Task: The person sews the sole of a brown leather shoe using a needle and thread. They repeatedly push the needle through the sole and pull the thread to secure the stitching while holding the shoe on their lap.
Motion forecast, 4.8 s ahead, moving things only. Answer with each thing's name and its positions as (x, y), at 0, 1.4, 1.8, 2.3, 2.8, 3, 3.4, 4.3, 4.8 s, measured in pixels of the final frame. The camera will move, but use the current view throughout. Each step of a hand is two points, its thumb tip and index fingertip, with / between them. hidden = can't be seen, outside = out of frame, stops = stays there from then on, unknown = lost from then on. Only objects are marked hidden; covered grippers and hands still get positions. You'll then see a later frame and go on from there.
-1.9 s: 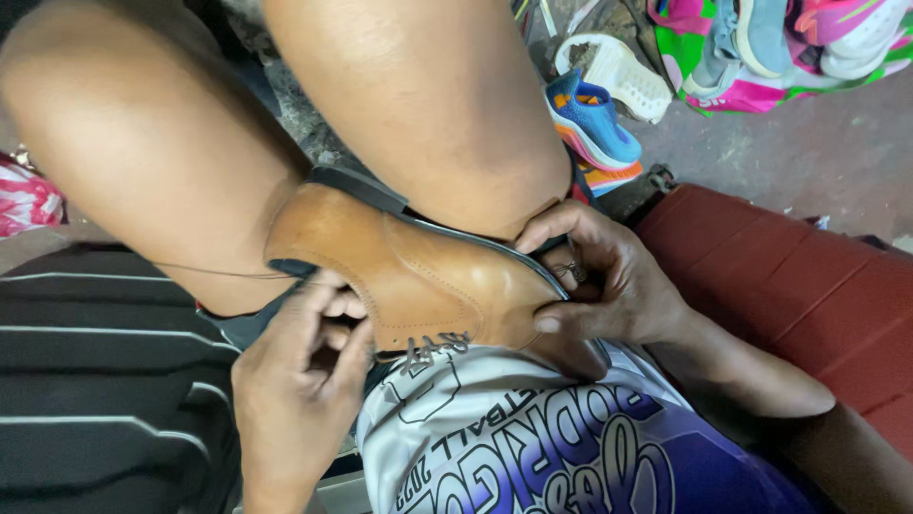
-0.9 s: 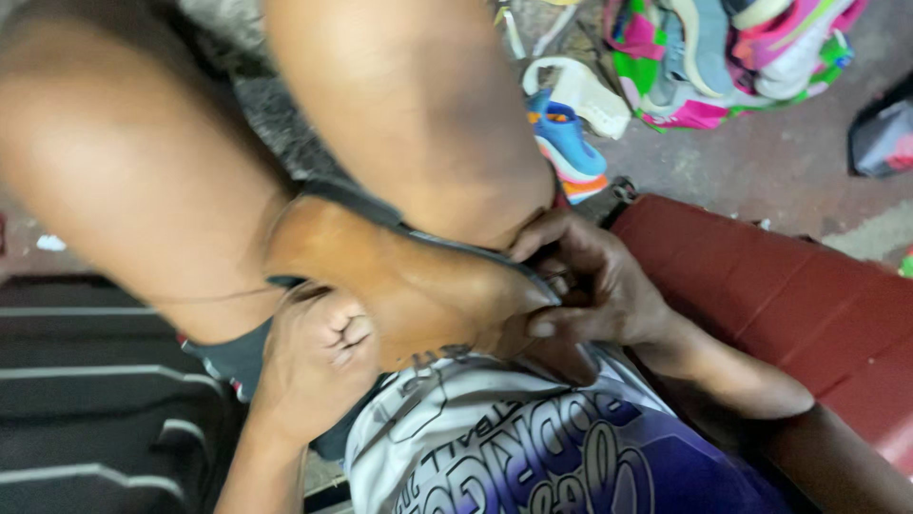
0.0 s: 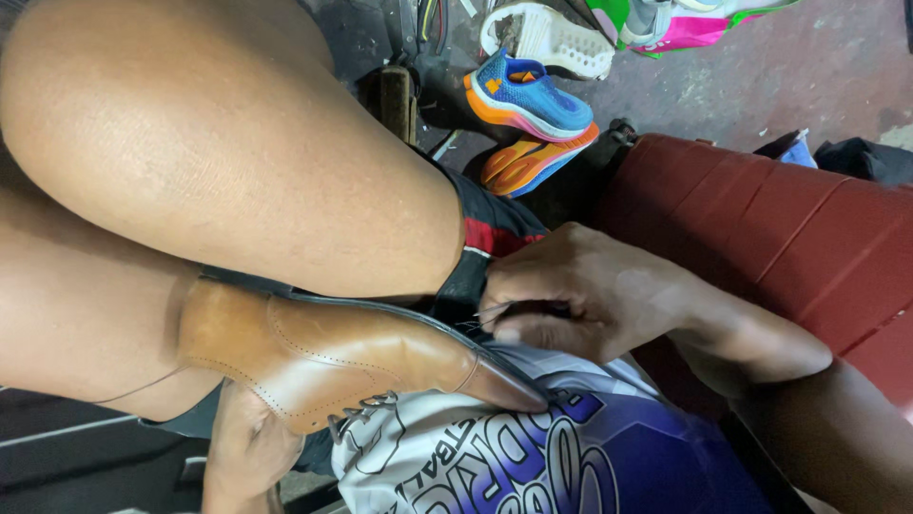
brown leather shoe: (342, 354) (306, 356) (279, 406) (282, 412) (271, 396) (264, 373) (288, 358) (303, 368) (302, 345)
brass-handled stitching awl needle: hidden (502, 243) (473, 341) (354, 513) (359, 481) (359, 436) (387, 361) (407, 359) (418, 348)
black sewing thread: (468, 323) (452, 344) (410, 405) (514, 191) (507, 203) (500, 205) (154, 402) stops
left hand: (318, 387)/(331, 367) (317, 418)/(308, 385) (271, 444)/(261, 410) (222, 419)/(219, 377) (297, 460)/(289, 417) (293, 453)/(289, 416) (224, 440)/(258, 355) (274, 428)/(299, 360) (385, 413)/(447, 380)
right hand: (503, 344)/(499, 322) (522, 260)/(481, 285) (516, 335)/(478, 322) (432, 485)/(365, 494) (441, 458)/(373, 458) (463, 416)/(379, 413) (453, 339)/(397, 347) (489, 364)/(413, 347) (504, 347)/(426, 332)

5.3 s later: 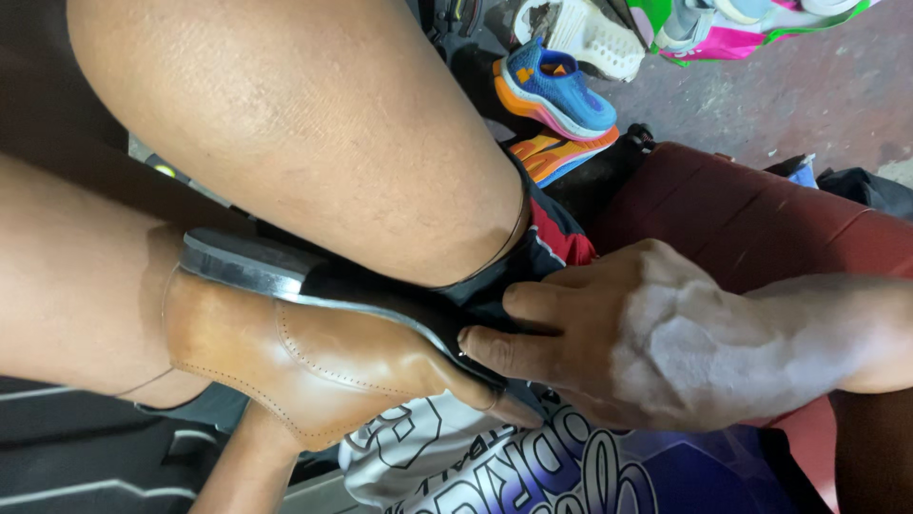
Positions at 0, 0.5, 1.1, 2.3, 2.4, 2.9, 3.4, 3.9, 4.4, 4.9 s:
brown leather shoe: (335, 343) (337, 342) (328, 337) (320, 330) (329, 329) (343, 350) (270, 313) (291, 324) (335, 332) (331, 329)
brass-handled stitching awl needle: (462, 353) hidden hidden hidden hidden (497, 299) (542, 265) stops
black sewing thread: (146, 383) (146, 383) (146, 383) (146, 383) (146, 383) (183, 367) (161, 374) (264, 361) (152, 397) (151, 391)
left hand: (490, 402)/(531, 399) (476, 398)/(515, 386) (441, 371)/(469, 350) (398, 353)/(413, 322) (362, 344)/(370, 313) (29, 453)/(10, 442) (279, 393)/(242, 385) (207, 376)/(256, 366) (362, 371)/(378, 336) (474, 360)/(496, 365)
right hand: (552, 381)/(464, 336) (537, 371)/(470, 328) (494, 364)/(466, 317) (468, 349)/(475, 320) (503, 342)/(481, 319) (503, 339)/(456, 307) (321, 403)/(341, 388) (369, 440)/(331, 437) (346, 506)/(325, 481) outside/(310, 487)

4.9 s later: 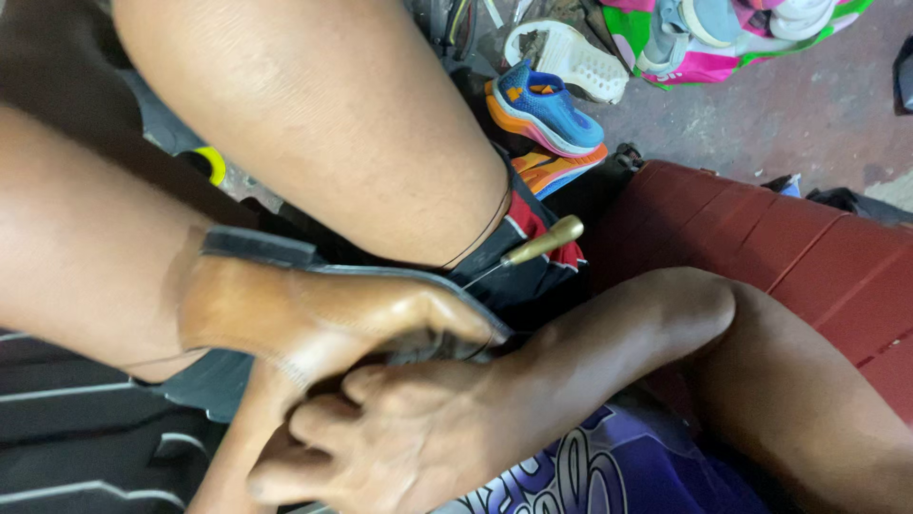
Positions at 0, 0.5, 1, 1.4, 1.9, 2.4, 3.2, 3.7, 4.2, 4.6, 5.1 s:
brown leather shoe: (335, 303) (310, 302) (338, 323) (333, 324) (335, 315) (341, 315) (350, 289) stops
brass-handled stitching awl needle: (535, 246) (494, 269) (457, 291) (451, 290) hidden hidden hidden (546, 258) (558, 279) (541, 318) hidden
black sewing thread: (160, 360) (152, 340) (170, 347) (169, 347) (167, 342) (472, 263) (513, 226) (528, 248) (475, 318) (496, 345) (499, 245)
left hand: (473, 338)/(495, 347) (350, 336)/(361, 309) (377, 343)/(379, 314) (375, 350)/(373, 318) (341, 341)/(331, 314) (357, 342)/(350, 305) (425, 348)/(388, 299) (442, 303)/(440, 269) (410, 363)/(413, 293) (495, 385)/(462, 238) (509, 382)/(424, 222)
right hand: (348, 497)/(310, 459) (459, 302)/(422, 236) (522, 293)/(469, 281) (509, 307)/(464, 281) (502, 305)/(486, 282) (490, 309)/(527, 265) (535, 276)/(579, 243) (511, 297)/(478, 254) (555, 326)/(548, 321) (504, 366)/(513, 345) (561, 169)/(569, 157)

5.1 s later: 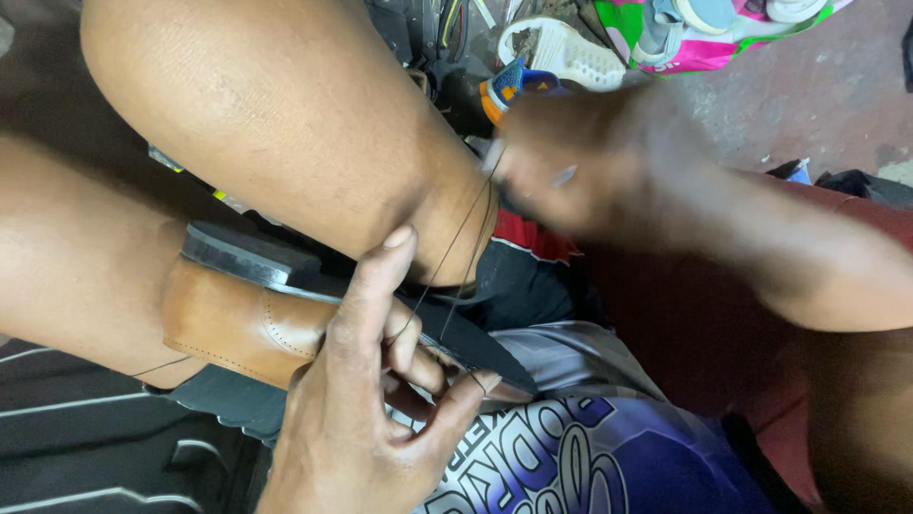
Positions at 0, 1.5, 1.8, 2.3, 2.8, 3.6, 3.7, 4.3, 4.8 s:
brown leather shoe: (300, 317) (336, 305) (327, 311) (333, 317) (345, 309) (331, 340) (333, 341) (338, 327) (346, 358)
brass-handled stitching awl needle: hidden (513, 286) (500, 297) (499, 293) (499, 289) (530, 254) (534, 248) (566, 210) (493, 222)
black sewing thread: (456, 257) (137, 432) (489, 290) (176, 358) (155, 356) (156, 371) (158, 369) (157, 348) (467, 247)
left hand: (485, 390)/(386, 238) (186, 383)/(213, 367) (250, 354)/(236, 342) (190, 367)/(176, 361) (301, 357)/(273, 366) (297, 343)/(302, 342) (298, 348)/(301, 342) (296, 347)/(316, 345) (318, 374)/(328, 359)
right hand: (534, 171)/(541, 159) (459, 356)/(441, 271) (456, 365)/(440, 283) (462, 359)/(445, 284) (461, 365)/(438, 282) (542, 391)/(465, 242) (544, 377)/(472, 241) (546, 242)/(555, 265) (468, 260)/(485, 291)

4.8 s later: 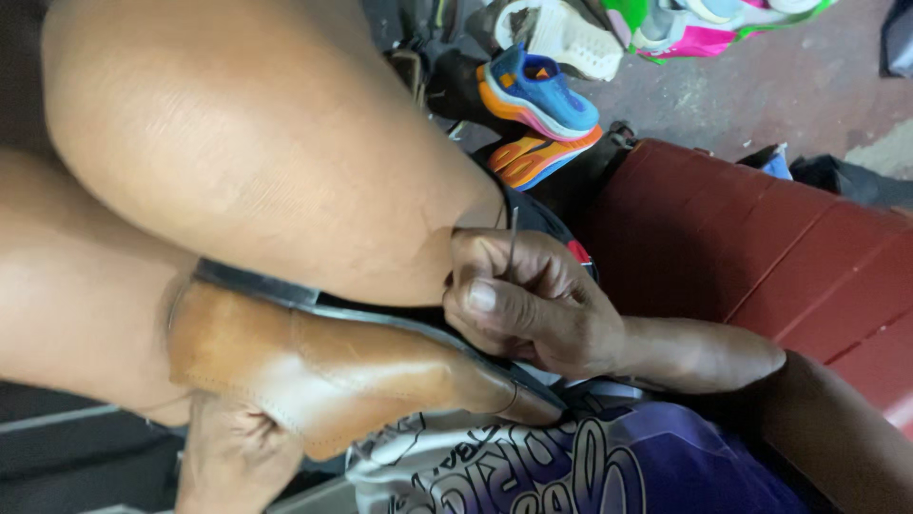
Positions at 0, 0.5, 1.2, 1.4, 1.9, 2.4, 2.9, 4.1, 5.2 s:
brown leather shoe: (349, 368) (335, 339) (302, 384) (298, 387) (293, 373) (288, 335) (299, 325) (305, 321) (362, 296)
brass-handled stitching awl needle: (512, 250) (482, 314) (437, 451) (388, 503) (379, 470) (408, 382) (415, 355) hidden hidden
black sewing thread: (478, 264) (473, 281) (487, 260) (488, 250) (495, 219) (495, 219) (495, 219) (495, 219) (213, 373)
left hand: (322, 388)/(332, 371) (365, 382)/(353, 352) (311, 454)/(280, 400) (306, 461)/(271, 404) (309, 456)/(277, 394) (330, 397)/(310, 364) (386, 386)/(359, 343) (424, 356)/(396, 323) (284, 382)/(251, 376)
right hand: (488, 292)/(501, 318) (492, 304)/(469, 348) (511, 407)/(453, 412) (471, 467)/(412, 478) (455, 454)/(396, 455) (492, 375)/(425, 365) (495, 360)/(419, 342) (467, 361)/(460, 343) (523, 279)/(496, 272)

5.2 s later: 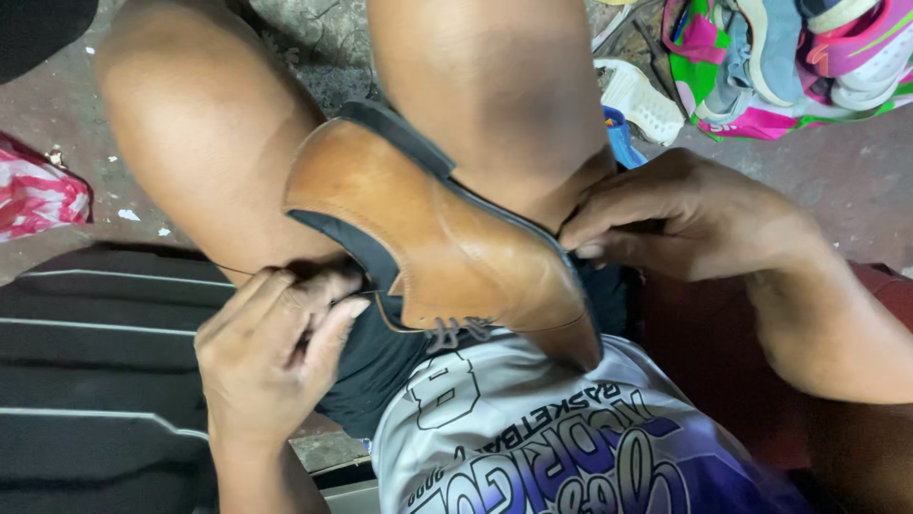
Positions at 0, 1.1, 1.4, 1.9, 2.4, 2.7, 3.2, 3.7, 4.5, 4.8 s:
brown leather shoe: (442, 243) (403, 271) (400, 271) (411, 283) (401, 279) (393, 283) (402, 279) (409, 275) (456, 197) (456, 197)
brass-handled stitching awl needle: hidden (619, 237) (624, 237) hidden hidden hidden hidden hidden hidden (615, 268)
black sewing thread: (292, 278) (231, 265) (232, 259) (232, 260) (227, 257) (224, 262) (230, 262) (541, 258) (568, 235) (513, 280)
left hand: (358, 299)/(334, 283) (369, 309)/(380, 283) (380, 290)/(384, 251) (402, 303)/(402, 272) (393, 295)/(391, 268) (385, 291)/(382, 272) (394, 292)/(388, 278) (390, 293)/(386, 263) (577, 247)/(581, 226) (527, 267)/(546, 216)
right hand: (595, 256)/(573, 244) (580, 259)/(551, 261) (591, 260)/(553, 260) (592, 312)/(558, 272) (587, 324)/(554, 276) (574, 295)/(547, 264) (571, 284)/(577, 253) (603, 246)/(647, 222) (615, 292)/(635, 241) (578, 311)/(552, 263)

